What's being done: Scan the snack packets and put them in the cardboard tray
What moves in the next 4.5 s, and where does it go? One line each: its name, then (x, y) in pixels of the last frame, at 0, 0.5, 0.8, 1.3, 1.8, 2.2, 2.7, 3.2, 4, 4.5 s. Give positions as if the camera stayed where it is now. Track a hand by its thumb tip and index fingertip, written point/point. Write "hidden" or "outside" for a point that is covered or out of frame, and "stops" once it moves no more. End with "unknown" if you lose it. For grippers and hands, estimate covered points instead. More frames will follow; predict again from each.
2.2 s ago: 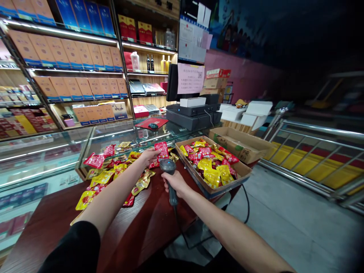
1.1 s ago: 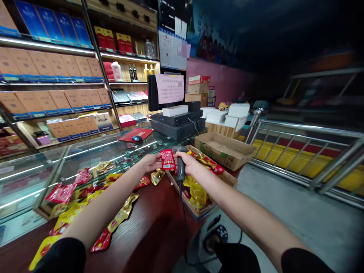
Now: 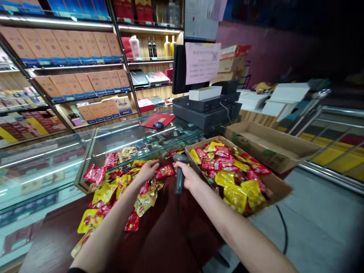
handheld barcode scanner: (180, 171) (187, 174) (188, 177) (188, 178) (190, 178) (188, 181) (188, 180) (195, 173) (277, 170) (190, 168)
small gold snack packet: (180, 168) (179, 168) (177, 171) (172, 154) (175, 145) (175, 147) (175, 150) (177, 148) hidden hidden
left hand: (161, 164)/(162, 161) (177, 162)/(179, 161) (179, 169)/(177, 169) (170, 158)/(169, 154) (172, 149)/(170, 145) (171, 150)/(170, 146) (172, 152)/(171, 149) (174, 152)/(174, 149) (237, 156)/(233, 151) (166, 162)/(166, 158)
right hand: (175, 166)/(175, 165) (181, 171)/(181, 169) (181, 175)/(180, 173) (179, 181)/(179, 177) (179, 181)/(180, 182) (177, 182)/(180, 189) (178, 182)/(181, 189) (186, 174)/(185, 167) (263, 164)/(263, 160) (184, 169)/(183, 165)

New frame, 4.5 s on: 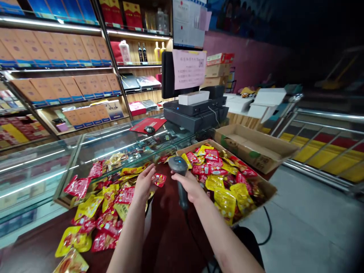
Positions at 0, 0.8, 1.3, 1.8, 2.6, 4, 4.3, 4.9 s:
handheld barcode scanner: (180, 174) (171, 172) (181, 170) (184, 174) (176, 192) (261, 181) (232, 178) (170, 163)
red snack packet: (159, 180) (157, 176) (165, 167) (164, 159) (166, 160) (242, 176) hidden hidden
red snack packet: (164, 159) (164, 159) (164, 159) (164, 159) (164, 159) (164, 159) (164, 159) (164, 167)
left hand: (156, 169)/(156, 164) (156, 176)/(158, 175) (163, 167)/(165, 166) (166, 158)/(165, 158) (168, 160)/(166, 160) (231, 172)/(226, 164) (200, 167)/(199, 161) (164, 162)/(163, 154)
right hand: (173, 175)/(172, 171) (165, 172)/(165, 170) (172, 169)/(172, 168) (175, 176)/(174, 172) (168, 197)/(170, 202) (250, 175)/(247, 169) (223, 175)/(221, 167) (166, 164)/(165, 160)

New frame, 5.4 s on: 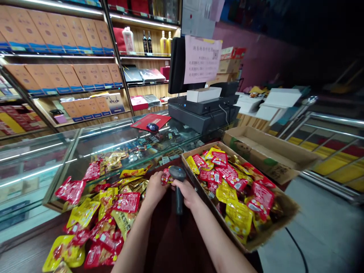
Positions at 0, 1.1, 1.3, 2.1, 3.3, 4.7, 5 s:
handheld barcode scanner: (178, 182) (180, 202) (182, 207) (175, 209) (175, 205) (197, 176) (262, 159)
red snack packet: (167, 177) (167, 187) (163, 171) (165, 168) (168, 168) (180, 170) (234, 151)
left hand: (169, 183)/(166, 176) (167, 187)/(164, 185) (164, 179)/(160, 174) (163, 169)/(165, 166) (165, 171)/(167, 167) (170, 164)/(176, 165) (216, 142)/(225, 145)
right hand: (171, 182)/(170, 180) (170, 206)/(168, 199) (171, 209)/(172, 210) (164, 209)/(167, 218) (164, 205)/(169, 214) (188, 172)/(189, 170) (250, 152)/(252, 154)

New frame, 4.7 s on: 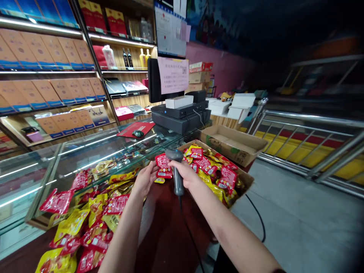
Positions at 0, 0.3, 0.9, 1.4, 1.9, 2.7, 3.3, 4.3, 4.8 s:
handheld barcode scanner: (176, 167) (218, 145) (223, 155) (171, 180) (167, 180) (166, 179) (155, 195) (164, 180) (196, 158)
red snack packet: (163, 165) (201, 143) (205, 153) hidden hidden hidden hidden hidden hidden
yellow snack packet: (160, 180) (160, 180) (160, 180) (160, 180) (155, 178) (148, 171) (144, 166) (147, 167) (182, 156)
left hand: (154, 162)/(160, 162) (188, 138)/(195, 140) (174, 146)/(179, 149) (155, 166)/(157, 170) (159, 176)/(158, 173) (150, 171)/(149, 169) (145, 167)/(145, 163) (148, 167)/(147, 164) (175, 154)/(177, 152)
right hand: (169, 164)/(170, 163) (209, 142)/(211, 143) (220, 152)/(220, 151) (163, 179)/(163, 178) (159, 180)/(159, 178) (159, 181)/(157, 176) (147, 200)/(149, 203) (156, 183)/(156, 177) (188, 155)/(187, 155)

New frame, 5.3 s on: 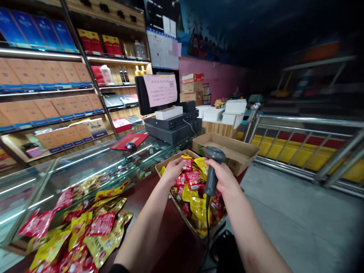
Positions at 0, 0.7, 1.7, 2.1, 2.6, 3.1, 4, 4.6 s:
handheld barcode scanner: (213, 165) (127, 204) (148, 201) (148, 197) (149, 204) (141, 225) (142, 217) (141, 219)
red snack packet: (101, 224) (101, 224) (144, 205) (139, 204) (136, 185) (139, 183) stops
large gold snack packet: (105, 243) (105, 243) (144, 225) (140, 220) stops
bunch of red and yellow snack packets: (81, 240) (81, 240) (124, 214) (127, 220) stops
left hand: (188, 160)/(187, 157) (98, 210)/(101, 203) (141, 203)/(139, 196) (140, 200)/(139, 201) (136, 189)/(137, 187) (137, 185)/(140, 181) stops
right hand: (204, 161)/(205, 160) (118, 208)/(118, 206) (139, 202)/(141, 201) (139, 198)/(140, 194) (139, 205)/(140, 201) (130, 231)/(133, 237) (132, 222)/(134, 226) (132, 223)/(134, 227)

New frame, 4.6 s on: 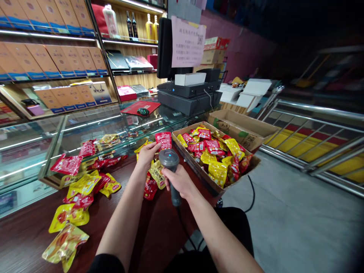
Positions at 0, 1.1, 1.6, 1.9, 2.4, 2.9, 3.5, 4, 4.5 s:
handheld barcode scanner: (171, 169) (200, 144) (254, 128) (231, 133) (177, 165) (178, 167) (179, 162) (177, 156) (172, 161)
red snack packet: (164, 141) (179, 140) (220, 132) hidden hidden hidden hidden hidden hidden
large gold snack packet: (158, 174) (158, 174) (158, 174) (158, 174) (158, 174) (161, 172) (162, 167) (161, 157) (152, 147)
left hand: (162, 144)/(162, 142) (174, 140)/(175, 140) (218, 124)/(220, 125) (190, 128)/(190, 130) (148, 162)/(150, 162) (152, 167)/(156, 169) (164, 168)/(163, 160) (158, 153)/(156, 151) (152, 147)/(152, 145)
right hand: (162, 171)/(164, 175) (191, 142)/(191, 141) (244, 124)/(248, 125) (222, 128)/(224, 128) (168, 162)/(168, 161) (170, 164)/(169, 163) (173, 159)/(172, 157) (169, 154)/(166, 151) (164, 163)/(162, 159)

